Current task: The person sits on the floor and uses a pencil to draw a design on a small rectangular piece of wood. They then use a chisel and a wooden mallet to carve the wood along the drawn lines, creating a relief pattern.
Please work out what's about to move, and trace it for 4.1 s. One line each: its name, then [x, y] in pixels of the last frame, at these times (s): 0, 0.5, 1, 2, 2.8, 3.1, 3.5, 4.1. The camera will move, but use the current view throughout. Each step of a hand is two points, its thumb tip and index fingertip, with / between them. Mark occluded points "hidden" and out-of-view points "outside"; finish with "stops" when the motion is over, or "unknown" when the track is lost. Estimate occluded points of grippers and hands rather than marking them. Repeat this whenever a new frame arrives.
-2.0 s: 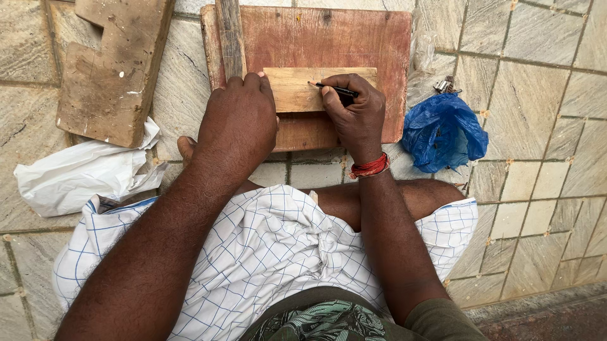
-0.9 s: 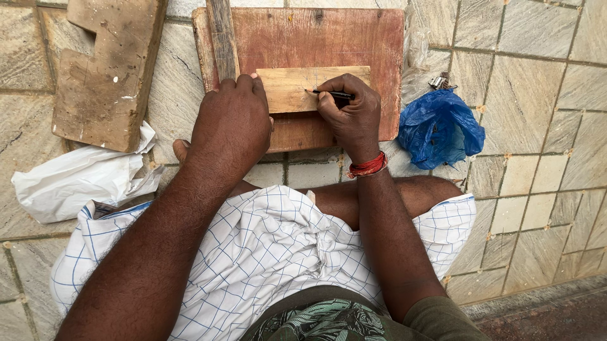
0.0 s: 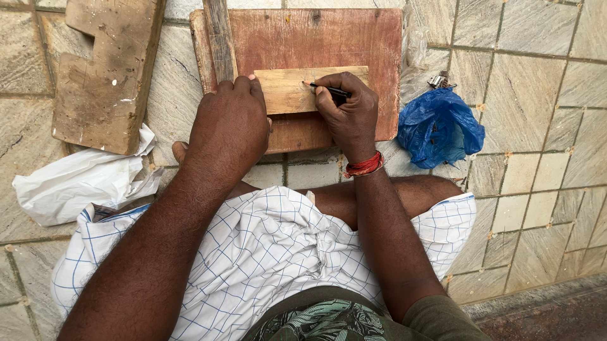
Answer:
black pencil: [327, 89] [345, 92] [327, 94] [324, 97] [326, 97] [326, 98] [332, 96] [364, 85]
right hand: [320, 89]/[319, 87] [336, 92]/[335, 85] [319, 92]/[319, 89] [316, 95]/[316, 92] [319, 95]/[318, 94] [321, 97]/[319, 95] [323, 95]/[323, 95] [354, 83]/[355, 81]

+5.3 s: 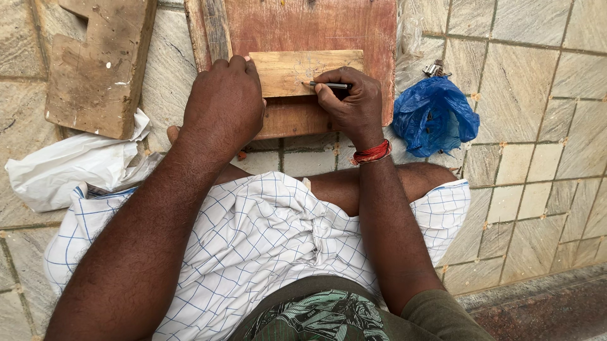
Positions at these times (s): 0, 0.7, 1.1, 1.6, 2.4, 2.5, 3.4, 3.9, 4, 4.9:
black pencil: [326, 84] [329, 87] [329, 87] [334, 86] [334, 86] [334, 86] [340, 88] [342, 84] stops
right hand: [319, 85]/[319, 82] [322, 89]/[321, 86] [323, 88]/[322, 87] [328, 87]/[326, 86] [329, 86]/[328, 85] [329, 86]/[329, 85] [335, 89]/[333, 87] [335, 83]/[334, 83] stops

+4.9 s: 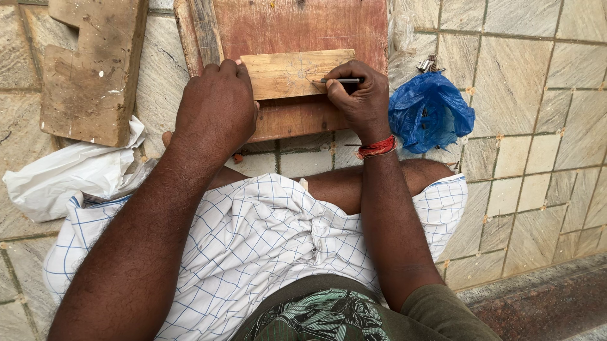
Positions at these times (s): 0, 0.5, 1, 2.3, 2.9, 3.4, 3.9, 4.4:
black pencil: [338, 81] [337, 82] [340, 80] [340, 77] [339, 80] [322, 87] [318, 85] [318, 83]
right hand: [331, 80]/[330, 80] [331, 82]/[330, 81] [337, 80]/[334, 80] [334, 77]/[333, 77] [336, 80]/[333, 80] [318, 87]/[317, 86] [311, 85]/[310, 83] [309, 80]/[309, 79]

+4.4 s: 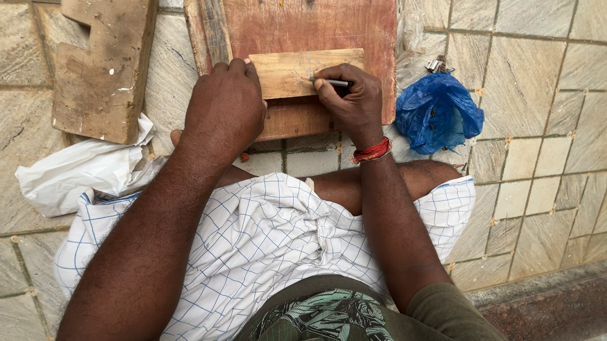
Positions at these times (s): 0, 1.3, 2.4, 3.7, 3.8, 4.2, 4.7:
black pencil: [327, 81] [328, 81] [341, 85] [347, 80] stops
right hand: [318, 79]/[318, 78] [320, 79]/[320, 81] [337, 85]/[335, 84] [343, 79]/[341, 78] [345, 76]/[342, 76] [346, 77]/[343, 78] [343, 74]/[340, 74]

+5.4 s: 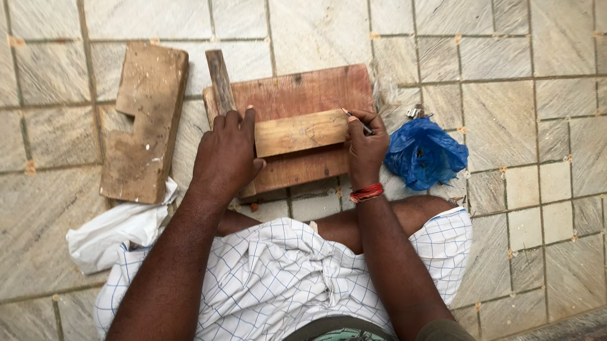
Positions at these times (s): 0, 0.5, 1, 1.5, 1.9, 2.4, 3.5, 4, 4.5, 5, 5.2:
black pencil: [357, 120] [337, 128] [329, 128] [302, 137] [320, 124] [348, 119] [386, 160] [348, 174] [317, 185] stops
white plastic bag: [116, 232] [116, 232] [116, 232] [116, 232] [116, 232] [116, 232] [116, 232] [116, 232] [130, 201] outside outside
left hand: [259, 169]/[245, 117] [253, 157]/[244, 122] [249, 155]/[225, 98] [236, 163]/[220, 129] [235, 151]/[216, 129] [231, 152]/[223, 138] [291, 270]/[286, 271] [79, 292]/[66, 267] [116, 214]/[114, 208] [0, 262]/outside [8, 240]/[14, 230]
right hand: [351, 119]/[352, 114] [330, 130]/[330, 123] [325, 127]/[322, 123] [297, 135]/[295, 131] [317, 122]/[314, 122] [345, 116]/[335, 104] [387, 167]/[385, 156] [333, 153]/[336, 155] [307, 155]/[306, 144] [230, 198]/[224, 187] [142, 209]/[127, 191]

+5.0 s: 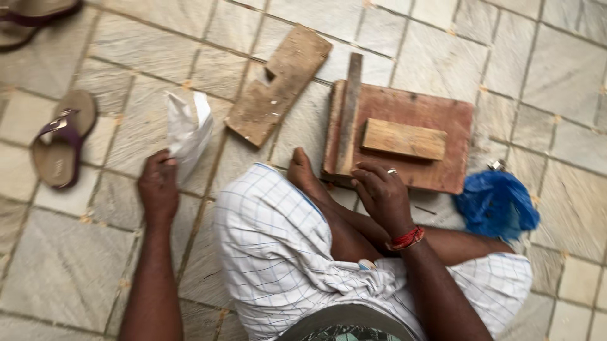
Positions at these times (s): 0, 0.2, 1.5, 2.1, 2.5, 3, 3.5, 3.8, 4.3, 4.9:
white plastic bag: [189, 131] [208, 121] [257, 104] [251, 116] [250, 106] [265, 116] [275, 103] [288, 98] [267, 101] [286, 118]
left hand: [175, 160]/[172, 156] [193, 147]/[196, 144] [238, 99]/[228, 80] [187, 93]/[196, 106] [211, 121]/[210, 122] [224, 112]/[226, 117] [267, 83]/[267, 95] [273, 95]/[277, 100] [218, 99]/[232, 97] [275, 158]/[271, 139]
right hand: [354, 182]/[354, 172] [303, 160]/[299, 144] [284, 112]/[260, 123] [263, 132]/[285, 120] [278, 118]/[277, 114] [287, 139]/[288, 139] [283, 111]/[271, 109] [289, 104]/[277, 106] [296, 108]/[284, 103] [292, 112]/[282, 107]

